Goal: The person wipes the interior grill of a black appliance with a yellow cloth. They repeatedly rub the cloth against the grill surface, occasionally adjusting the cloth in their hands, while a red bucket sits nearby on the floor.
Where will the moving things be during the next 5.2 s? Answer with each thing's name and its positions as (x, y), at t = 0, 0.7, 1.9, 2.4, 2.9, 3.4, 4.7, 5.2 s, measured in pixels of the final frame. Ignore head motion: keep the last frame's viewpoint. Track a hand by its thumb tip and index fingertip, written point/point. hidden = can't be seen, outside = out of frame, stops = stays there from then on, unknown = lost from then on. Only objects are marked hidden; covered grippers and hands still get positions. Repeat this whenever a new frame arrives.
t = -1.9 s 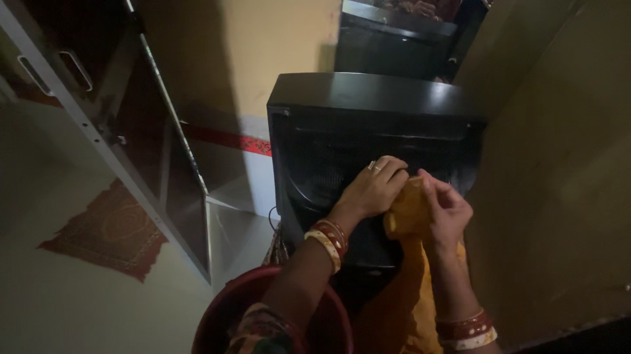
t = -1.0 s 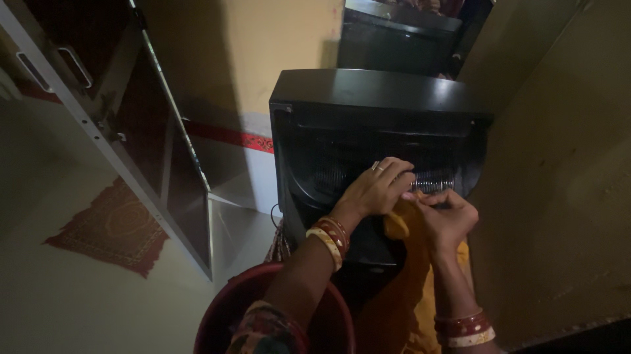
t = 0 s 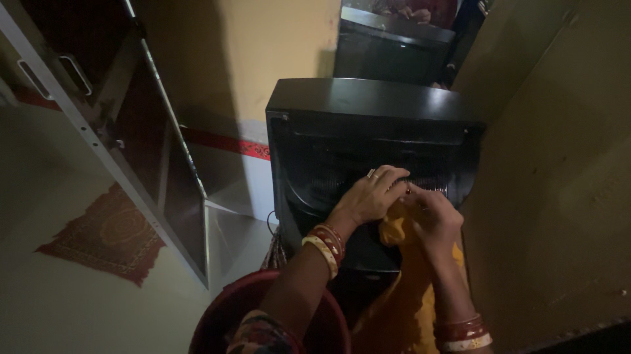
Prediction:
yellow cloth: (412, 277) (420, 278) (422, 269) (427, 272) (418, 275) (420, 295) (426, 304) (425, 293)
left hand: (399, 191)/(402, 184) (390, 194)/(411, 186) (398, 192)/(402, 179) (400, 191)/(403, 177) (404, 193)/(406, 177) (403, 190)/(405, 176) (433, 215)/(423, 183) (428, 200)/(430, 187)
right hand: (409, 206)/(411, 188) (462, 182)/(466, 178) (449, 157)/(452, 150) (455, 165)/(453, 155) (457, 165)/(458, 158) (460, 198)/(460, 186) (455, 212)/(452, 209) (472, 208)/(476, 202)

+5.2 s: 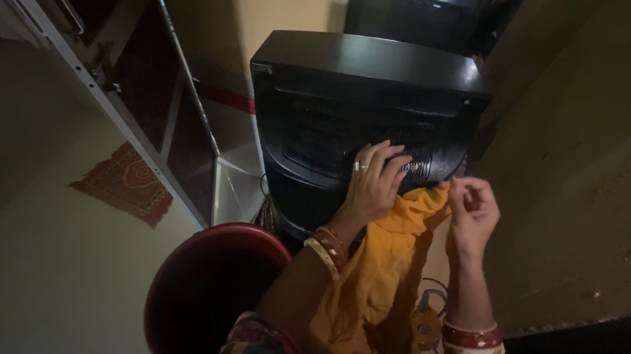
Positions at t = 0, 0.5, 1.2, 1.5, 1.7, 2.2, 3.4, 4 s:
left hand: (403, 172)/(407, 158) (412, 183)/(413, 166) (407, 174)/(400, 174) (407, 176)/(399, 177) (414, 182)/(402, 181) (417, 218)/(413, 201) (413, 209)/(410, 188) (411, 210)/(408, 188)
right hand: (452, 186)/(457, 179) (420, 180)/(432, 156) (406, 192)/(418, 169) (412, 188)/(413, 178) (420, 182)/(422, 176) (447, 143)/(444, 132) (438, 132)/(429, 128) (437, 132)/(426, 126)

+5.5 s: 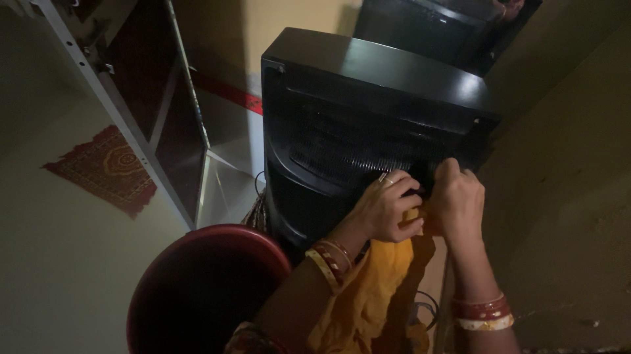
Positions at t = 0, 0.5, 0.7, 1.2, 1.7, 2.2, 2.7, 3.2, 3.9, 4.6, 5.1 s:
left hand: (420, 220)/(416, 202) (414, 208)/(413, 200) (414, 208)/(414, 201) (416, 210)/(415, 199) (423, 200)/(426, 186) (429, 203)/(433, 193) (425, 194)/(421, 193) (426, 194)/(413, 193) (420, 193)/(417, 181) stops
right hand: (444, 173)/(444, 176) (437, 201)/(442, 194) (430, 207)/(441, 200) (435, 197)/(437, 185) (468, 212)/(484, 205) (441, 200)/(457, 188) (425, 205)/(436, 189) (424, 206)/(429, 198) (468, 148)/(460, 142) (454, 148)/(446, 142) (456, 153)/(446, 142)

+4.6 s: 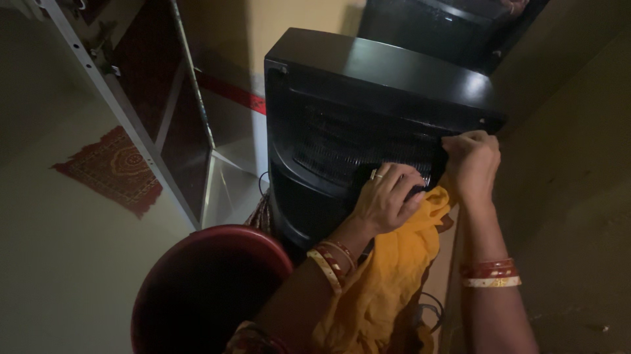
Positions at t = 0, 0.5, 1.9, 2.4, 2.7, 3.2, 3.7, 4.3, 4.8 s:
yellow cloth: (388, 269) (389, 272) (389, 282) (387, 281) stops
left hand: (421, 193)/(417, 181) (419, 191)/(416, 182) (419, 220)/(410, 215) (417, 204)/(416, 193) stops
right hand: (456, 146)/(448, 140) (458, 151)/(447, 139) (446, 174)/(452, 143) (438, 199)/(447, 170) (441, 195)/(460, 182) (436, 200)/(444, 199) (438, 187)/(440, 185) (438, 199)/(441, 193) (441, 198)/(441, 191)

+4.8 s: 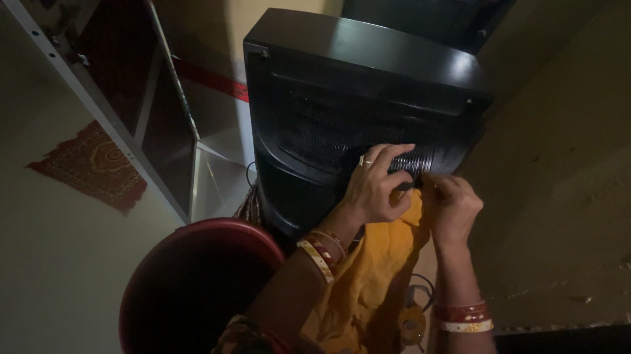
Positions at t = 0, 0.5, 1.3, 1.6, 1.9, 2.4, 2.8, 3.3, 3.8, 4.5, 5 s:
yellow cloth: (375, 269) (374, 271) (375, 266) (374, 264) (375, 260) (375, 257) (375, 256) (373, 260) (372, 268) (370, 268) (368, 271)
left hand: (405, 189)/(402, 181) (409, 191)/(404, 180) (407, 197)/(409, 178) (406, 197)/(408, 179) (405, 196)/(406, 179) (404, 197)/(406, 178) (404, 195)/(405, 179) (405, 194)/(403, 176) (409, 189)/(404, 175) (400, 173)/(404, 159) (404, 187)/(408, 175)
right hand: (430, 181)/(430, 173) (425, 180)/(428, 174) (432, 154)/(430, 152) (430, 155)/(429, 151) (433, 134)/(430, 133) (434, 122)/(432, 120) (431, 124)/(429, 120) (431, 134)/(428, 133) (422, 168)/(421, 157) (431, 191)/(431, 191) (421, 198)/(418, 196)

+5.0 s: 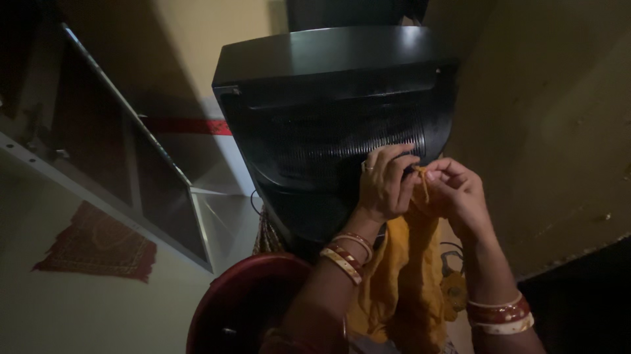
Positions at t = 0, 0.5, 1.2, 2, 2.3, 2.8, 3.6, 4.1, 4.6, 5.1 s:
yellow cloth: (404, 258) (408, 260) (410, 263) (405, 244) (405, 243) (405, 244) (405, 244) (405, 247) stops
left hand: (413, 170)/(413, 158) (420, 168)/(411, 169) (410, 163)/(398, 169) (408, 160)/(404, 163) (408, 160)/(403, 162) (405, 158)/(403, 155) stops
right hand: (430, 175)/(427, 173) (427, 179)/(422, 166) (421, 186)/(421, 178) (437, 110)/(436, 99) (433, 108)/(427, 101) (420, 108)/(426, 97) (415, 108)/(418, 103) (420, 114)/(412, 107) (420, 110)/(411, 105) (418, 109)/(411, 107)

